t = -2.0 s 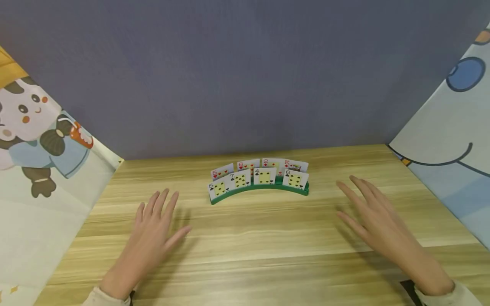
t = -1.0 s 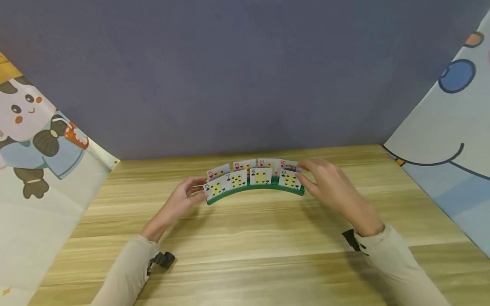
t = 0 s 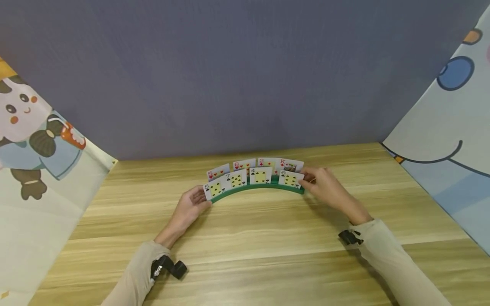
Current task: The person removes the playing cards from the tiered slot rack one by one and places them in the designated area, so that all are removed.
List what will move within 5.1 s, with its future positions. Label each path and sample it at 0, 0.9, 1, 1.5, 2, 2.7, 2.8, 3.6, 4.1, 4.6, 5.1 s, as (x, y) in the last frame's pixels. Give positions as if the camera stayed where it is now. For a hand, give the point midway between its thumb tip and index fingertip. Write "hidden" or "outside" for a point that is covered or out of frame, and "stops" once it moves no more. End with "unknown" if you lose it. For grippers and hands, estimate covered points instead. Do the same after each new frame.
six of spades playing card: (291, 179) (294, 180) (295, 180) (298, 175) (311, 163) (322, 159) (321, 164) (314, 180) (314, 182) stops
right hand: (301, 181) (306, 182) (306, 182) (312, 179) (323, 163) (335, 156) (333, 159) (326, 177) stops

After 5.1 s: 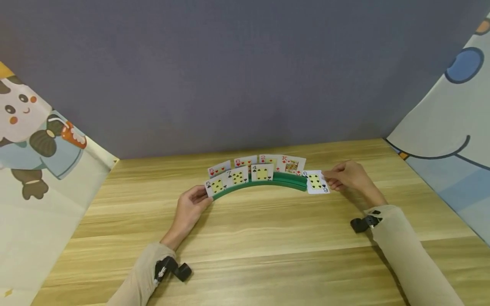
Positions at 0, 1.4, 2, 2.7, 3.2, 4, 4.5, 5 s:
four of spades playing card: (263, 173) (263, 173) (263, 173) (263, 176) (263, 175) (263, 176) (273, 173) (282, 174)
right hand: (330, 176) (307, 165) (291, 175) (271, 170) (273, 177) (273, 178) (283, 173) (293, 176)

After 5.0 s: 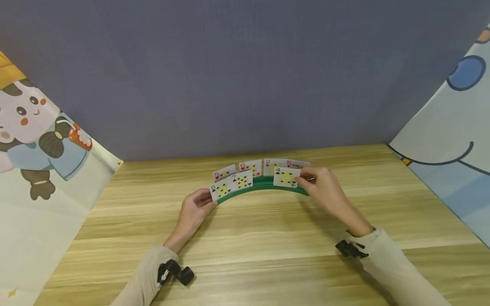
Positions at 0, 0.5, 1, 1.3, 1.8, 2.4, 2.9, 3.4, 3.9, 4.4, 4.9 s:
four of spades playing card: (286, 178) (305, 169) (328, 159) (339, 161) (344, 171) (346, 184) (345, 185) (344, 185) stops
right hand: (298, 180) (317, 169) (342, 157) (354, 157) (357, 167) (359, 181) (358, 185) (357, 185) (359, 180) (355, 167) (326, 157)

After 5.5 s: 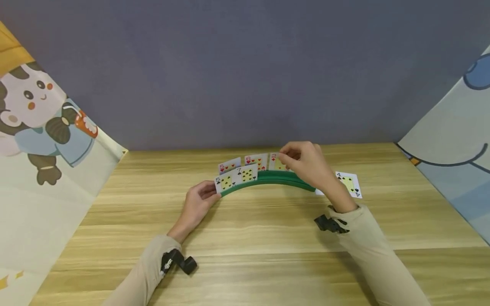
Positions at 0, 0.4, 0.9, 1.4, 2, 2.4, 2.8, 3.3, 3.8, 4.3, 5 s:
seven of spades playing card: (247, 174) (247, 174) (248, 177) (249, 177) (250, 174) (253, 174) (261, 174) (276, 174) (296, 169) (313, 164) (353, 153)
right hand: (280, 156) (259, 163) (260, 172) (258, 178) (260, 177) (264, 178) (271, 177) (287, 177) (308, 175) (326, 171) (368, 154)

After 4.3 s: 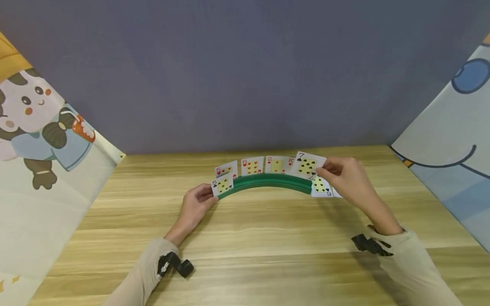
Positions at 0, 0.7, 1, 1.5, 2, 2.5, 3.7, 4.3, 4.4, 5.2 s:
seven of spades playing card: (308, 166) (346, 155) (356, 157) (369, 168) (372, 180) (374, 188) stops
right hand: (320, 173) (360, 156) (370, 157) (383, 165) (386, 178) (390, 189) (387, 179) (355, 161) (350, 157) (293, 158)

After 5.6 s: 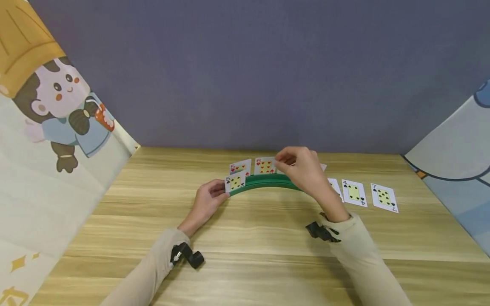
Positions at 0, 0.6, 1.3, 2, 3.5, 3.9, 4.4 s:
five of spades playing card: (235, 182) (235, 182) (236, 182) (237, 183) (251, 185) (280, 187) (323, 176)
right hand: (277, 163) (246, 165) (241, 171) (243, 176) (263, 191) (292, 193) (334, 181)

